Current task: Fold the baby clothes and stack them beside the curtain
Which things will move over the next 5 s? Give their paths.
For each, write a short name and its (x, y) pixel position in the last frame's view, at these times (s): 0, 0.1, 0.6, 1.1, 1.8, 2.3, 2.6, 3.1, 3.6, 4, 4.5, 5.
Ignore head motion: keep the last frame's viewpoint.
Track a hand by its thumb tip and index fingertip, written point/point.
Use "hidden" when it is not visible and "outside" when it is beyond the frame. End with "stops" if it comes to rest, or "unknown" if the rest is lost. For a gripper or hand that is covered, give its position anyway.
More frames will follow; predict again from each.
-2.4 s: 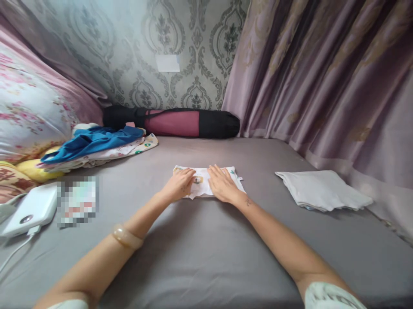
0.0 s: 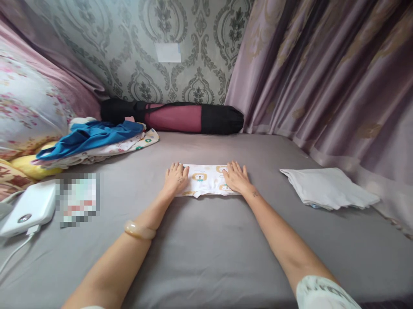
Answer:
left hand: (187, 169)/(186, 166) (184, 166)/(184, 164) (169, 161)/(175, 162) (166, 160)/(172, 161) (167, 160)/(172, 160) (199, 175)/(201, 168) (201, 177)/(202, 170) (201, 178)/(200, 172) (199, 177)/(196, 175) (194, 173)/(189, 166) (193, 174)/(187, 167) (175, 176)/(169, 179)
right hand: (223, 170)/(227, 163) (217, 170)/(220, 162) (205, 175)/(207, 168) (191, 176)/(194, 168) (171, 176)/(174, 166) (203, 177)/(203, 168) (204, 177)/(202, 169) (213, 176)/(217, 167) (219, 172)/(223, 168) (227, 170)/(232, 164) (228, 171)/(232, 165) (243, 176)/(243, 179)

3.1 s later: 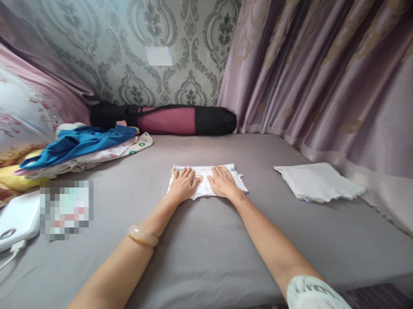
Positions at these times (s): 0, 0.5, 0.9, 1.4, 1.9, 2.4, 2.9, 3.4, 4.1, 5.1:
white baby garment with lion print: (206, 181) (206, 181) (206, 181) (205, 182) (206, 184) (205, 184) (206, 183) (245, 175) (327, 174) (326, 178)
left hand: (198, 179)/(196, 174) (196, 178)/(193, 176) (191, 175)/(185, 168) (190, 175)/(183, 170) (171, 179)/(165, 183) (178, 182)/(171, 183) (184, 177)/(172, 178) (221, 162)/(211, 163) (302, 165)/(293, 169) (301, 178)/(297, 182)
right hand: (209, 176)/(213, 168) (215, 173)/(219, 168) (223, 170)/(228, 164) (224, 171)/(228, 165) (239, 175)/(239, 178) (231, 177)/(232, 177) (231, 178)/(233, 179) (267, 172)/(266, 170) (340, 160)/(340, 162) (340, 171)/(347, 168)

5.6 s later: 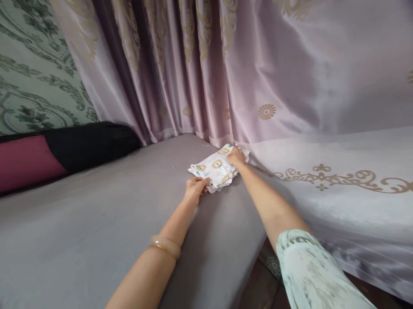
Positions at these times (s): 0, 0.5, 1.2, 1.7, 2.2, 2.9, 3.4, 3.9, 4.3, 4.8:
white baby garment with lion print: (217, 167) (216, 167) (218, 167) (220, 166) (208, 170) stops
left hand: (212, 178)/(206, 182) (211, 179)/(207, 183) (206, 182)/(204, 183) (167, 200)/(165, 201) (96, 234)/(93, 238) unknown
right hand: (230, 156)/(233, 150) (231, 155)/(235, 154) (213, 158)/(213, 155) (195, 173)/(193, 166) (185, 175)/(184, 165) (61, 246)/(74, 222) (60, 247)/(76, 224) (60, 248)/(75, 226) (58, 251)/(73, 228) (57, 244)/(52, 235)

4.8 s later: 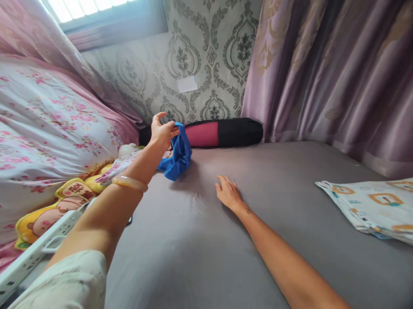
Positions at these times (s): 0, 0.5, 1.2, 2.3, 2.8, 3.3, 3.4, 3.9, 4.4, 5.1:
blue Pepsi T-shirt: (178, 154) (215, 157) (213, 162) (206, 171) (205, 174) (203, 173) (202, 172) (205, 171) (202, 170) (216, 174)
left hand: (176, 123)/(170, 115) (216, 117)/(214, 114) (187, 133)/(183, 129) (188, 150)/(187, 149) unknown
right hand: (217, 184)/(215, 178) (208, 178)/(214, 174) (258, 166)/(252, 166) (222, 180)/(222, 176) (221, 175)/(220, 172) (220, 176)/(221, 175) (222, 174)/(222, 174) (226, 170)/(226, 172) (232, 162)/(232, 165) (260, 103)/(257, 113)

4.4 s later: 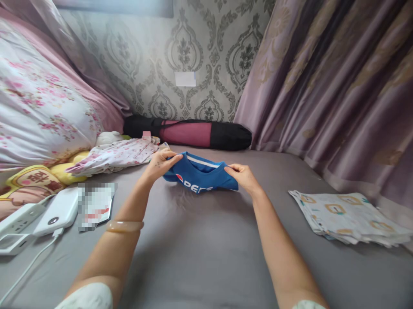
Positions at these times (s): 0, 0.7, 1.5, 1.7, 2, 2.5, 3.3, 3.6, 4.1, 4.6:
blue Pepsi T-shirt: (200, 176) (218, 180) (207, 153) (214, 152) (211, 145) (208, 150) (210, 151) (208, 197) (206, 210) (205, 211)
left hand: (183, 157)/(181, 163) (178, 114)/(176, 118) (181, 97)/(177, 98) (181, 100)/(178, 104) (184, 99)/(182, 102) (184, 100)/(184, 103) (148, 46)/(148, 35) (182, 124)/(181, 127) (191, 160)/(191, 162) (190, 160)/(190, 162)
right hand: (224, 168)/(223, 170) (262, 123)/(256, 128) (255, 107)/(254, 110) (252, 107)/(250, 109) (250, 105)/(249, 108) (251, 107)/(247, 111) (307, 69)/(292, 74) (249, 129)/(246, 133) (230, 164)/(229, 166) (226, 164)/(225, 166)

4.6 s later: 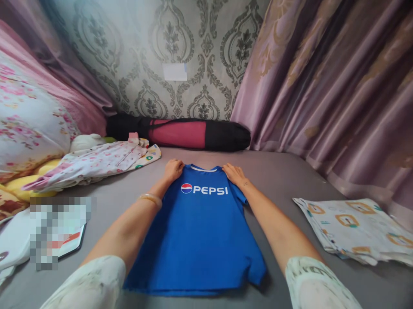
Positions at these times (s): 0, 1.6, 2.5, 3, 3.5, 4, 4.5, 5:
blue Pepsi T-shirt: (200, 223) (198, 216) (201, 215) (201, 215) (200, 215) (199, 214) (199, 211) (200, 216)
left hand: (183, 165)/(183, 166) (175, 171)/(169, 174) (175, 173)/(168, 170) (163, 169)/(156, 171) (158, 169)/(158, 169) (159, 172)/(154, 173) unknown
right hand: (223, 169)/(222, 170) (237, 177)/(239, 179) (244, 177)/(249, 177) (245, 175)/(246, 179) (248, 178)/(248, 176) (249, 180)/(252, 180) (254, 213)/(252, 215) (257, 264)/(244, 248)

